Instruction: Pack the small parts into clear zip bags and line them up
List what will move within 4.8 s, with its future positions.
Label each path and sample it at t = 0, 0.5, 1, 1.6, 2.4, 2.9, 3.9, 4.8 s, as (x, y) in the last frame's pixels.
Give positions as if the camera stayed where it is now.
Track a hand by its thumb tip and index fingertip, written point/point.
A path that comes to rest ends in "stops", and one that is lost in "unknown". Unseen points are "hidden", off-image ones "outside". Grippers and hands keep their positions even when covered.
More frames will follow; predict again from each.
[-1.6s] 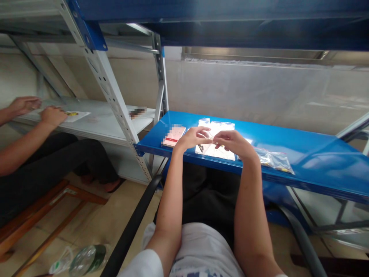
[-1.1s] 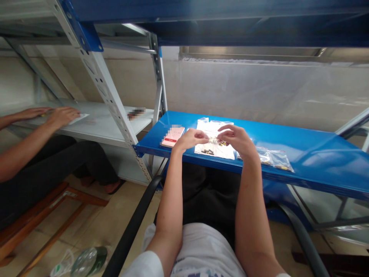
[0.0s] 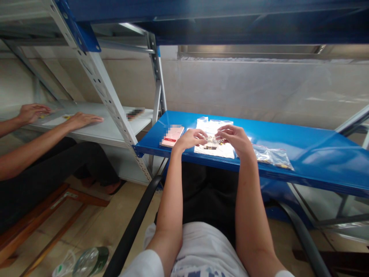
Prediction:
clear zip bag: (212, 142) (210, 139) (212, 139) (212, 139) (212, 140) (213, 140) (212, 139) (222, 135)
left hand: (208, 143)/(208, 139) (206, 130)/(205, 132) (207, 130)/(206, 132) (209, 130)/(208, 131) (211, 130)/(209, 132) (212, 131)/(211, 131) (214, 131)/(214, 131) (220, 129)/(218, 129)
right hand: (216, 132)/(218, 132) (216, 131)/(218, 133) (219, 130)/(221, 132) (216, 130)/(218, 133) (214, 129)/(216, 133) (215, 130)/(217, 133) (215, 131)/(215, 133) (226, 124)/(228, 126)

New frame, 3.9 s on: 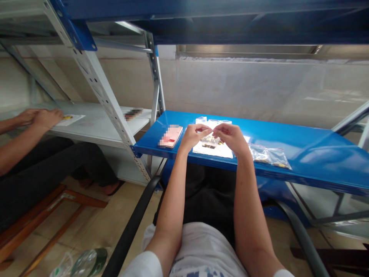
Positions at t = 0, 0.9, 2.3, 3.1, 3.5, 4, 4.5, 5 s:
clear zip bag: (210, 139) (220, 135) (301, 158) stops
left hand: (213, 130)/(212, 130) (218, 128)/(216, 128) (290, 156)/(289, 155) (249, 135)/(251, 135) (222, 130)/(221, 127) (217, 127)/(217, 124) (220, 132)/(216, 129) (219, 132)/(217, 128)
right hand: (213, 131)/(214, 133) (224, 123)/(226, 126) (298, 158)/(297, 153) (261, 138)/(259, 139) (228, 129)/(233, 125) (230, 129)/(234, 125) (230, 130)/(232, 125) (229, 130)/(231, 124)

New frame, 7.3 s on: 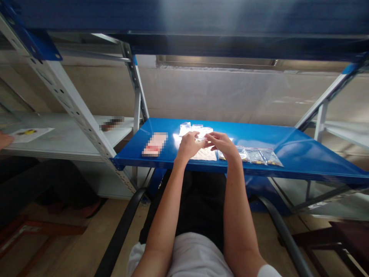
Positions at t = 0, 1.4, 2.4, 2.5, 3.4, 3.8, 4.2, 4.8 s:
clear zip bag: (201, 140) (194, 145) stops
left hand: (208, 140)/(201, 133) (199, 148)/(195, 140) (201, 145)/(197, 142) stops
right hand: (204, 134)/(204, 139) (205, 139)/(205, 143) (206, 143)/(203, 143) (204, 144)/(203, 145) (201, 136)/(201, 140) (199, 140)/(199, 146) (205, 146)/(204, 147) (208, 140)/(206, 142)

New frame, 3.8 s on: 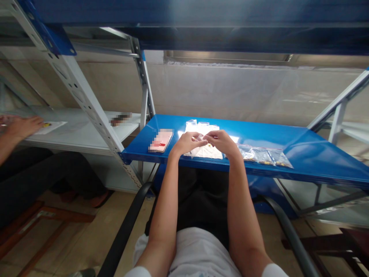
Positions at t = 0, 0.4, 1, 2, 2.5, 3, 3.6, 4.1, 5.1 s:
right hand: (206, 137)/(206, 143) (211, 144)/(210, 144) (214, 138)/(212, 140) (211, 138)/(209, 140) (207, 143)/(206, 144) (206, 136)/(206, 142) (215, 144)/(213, 144) (216, 146)/(213, 146) (209, 133)/(207, 135)

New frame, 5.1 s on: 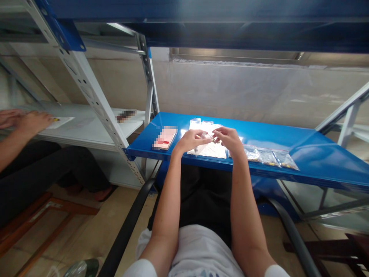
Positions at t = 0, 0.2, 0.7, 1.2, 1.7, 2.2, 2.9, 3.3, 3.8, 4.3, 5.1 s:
left hand: (212, 141)/(210, 136) (210, 139)/(207, 135) (209, 139)/(206, 134) (212, 140)/(208, 135) (212, 140)/(209, 136) (206, 132)/(205, 131) (204, 127)/(202, 128) (204, 127)/(202, 129) (203, 127)/(201, 130) (204, 130)/(201, 133) (206, 132)/(204, 134)
right hand: (213, 132)/(212, 134) (209, 141)/(208, 142) (209, 141)/(207, 143) (212, 134)/(212, 137) (207, 134)/(211, 144) (211, 130)/(212, 135) (210, 128)/(213, 132) (212, 128)/(213, 132) (210, 130)/(211, 132) (207, 134)/(210, 136) (205, 132)/(207, 136)

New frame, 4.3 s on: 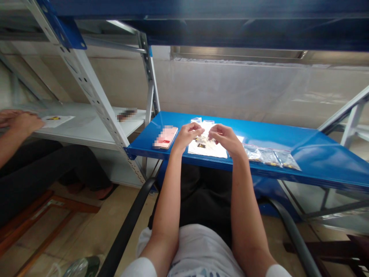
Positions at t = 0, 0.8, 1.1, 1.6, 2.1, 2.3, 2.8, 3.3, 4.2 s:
clear zip bag: (204, 136) (205, 139) (208, 139) (208, 136) (212, 134) (210, 134) (217, 129) (268, 134) (311, 161)
left hand: (205, 129)/(202, 132) (208, 131)/(206, 133) (209, 131)/(208, 132) (208, 131)/(206, 132) (210, 136)/(206, 137) (209, 137)/(205, 137) (213, 131)/(210, 127) (259, 137)/(261, 134) (294, 155)/(301, 155)
right hand: (209, 133)/(211, 136) (207, 131)/(208, 135) (209, 131)/(211, 134) (210, 131)/(211, 134) (217, 125)/(217, 129) (216, 125)/(216, 128) (219, 132)/(220, 130) (267, 138)/(269, 136) (313, 164)/(312, 160)

